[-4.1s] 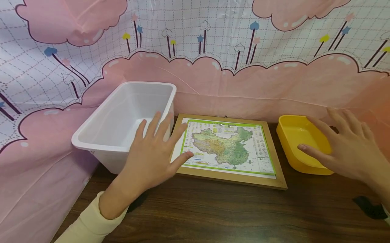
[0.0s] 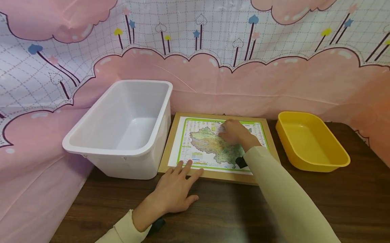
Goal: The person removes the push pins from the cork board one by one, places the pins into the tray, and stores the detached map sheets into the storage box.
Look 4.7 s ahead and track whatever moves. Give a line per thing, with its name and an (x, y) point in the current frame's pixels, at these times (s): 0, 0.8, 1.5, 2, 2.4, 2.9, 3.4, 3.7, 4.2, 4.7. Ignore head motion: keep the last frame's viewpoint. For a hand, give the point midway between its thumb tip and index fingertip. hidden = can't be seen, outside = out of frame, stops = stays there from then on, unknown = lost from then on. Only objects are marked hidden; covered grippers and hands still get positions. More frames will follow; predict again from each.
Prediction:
small push pin: hidden hidden hidden hidden hidden (228, 119) (250, 116) (276, 118) (308, 127) (301, 134)
right hand: (222, 130) (224, 134) (228, 134) (227, 130) (226, 130) (231, 121) (252, 117) (277, 118) (309, 127) (304, 136)

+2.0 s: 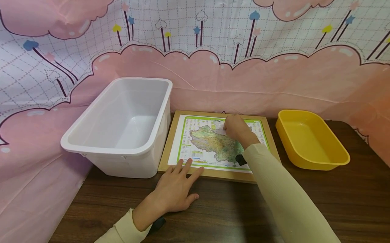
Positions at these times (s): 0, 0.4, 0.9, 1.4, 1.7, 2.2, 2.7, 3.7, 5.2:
small push pin: hidden hidden (229, 117) (251, 114) (277, 115) (309, 124) (302, 132) (303, 143) (300, 158)
right hand: (227, 129) (227, 128) (231, 119) (253, 115) (277, 115) (309, 124) (304, 133) (306, 143) (296, 118)

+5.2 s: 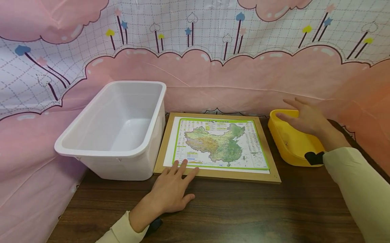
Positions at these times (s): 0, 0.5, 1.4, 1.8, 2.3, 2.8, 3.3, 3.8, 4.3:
right hand: (281, 107) (263, 106) (226, 107) (215, 108) unknown

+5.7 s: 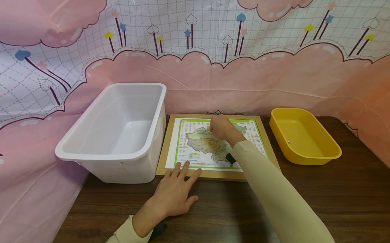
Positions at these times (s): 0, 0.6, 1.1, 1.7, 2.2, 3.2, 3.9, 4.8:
small push pin: hidden (210, 132) (213, 122) (236, 119) (267, 118) (296, 130) (289, 135) (289, 135)
right hand: (217, 130) (220, 132) (225, 122) (242, 122) (270, 120) (299, 131) (296, 131) (280, 113)

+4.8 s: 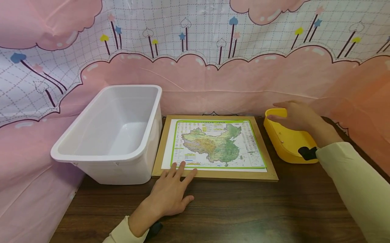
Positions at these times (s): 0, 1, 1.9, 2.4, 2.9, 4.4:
right hand: (272, 112) (256, 113) (245, 113) (238, 108) (232, 115) (231, 124)

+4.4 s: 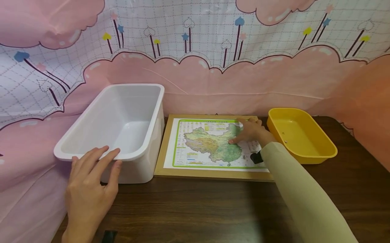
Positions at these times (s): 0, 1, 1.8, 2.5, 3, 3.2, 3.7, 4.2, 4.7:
green-bordered map sheet: (218, 143) (218, 143) (214, 146) (210, 147) (207, 148) (207, 148) (207, 146) (207, 139) (217, 116)
left hand: (124, 154) (115, 156) stops
right hand: (235, 130) (236, 134) (235, 135) (241, 134) (246, 135) (247, 133) (245, 123) (248, 108) (266, 83)

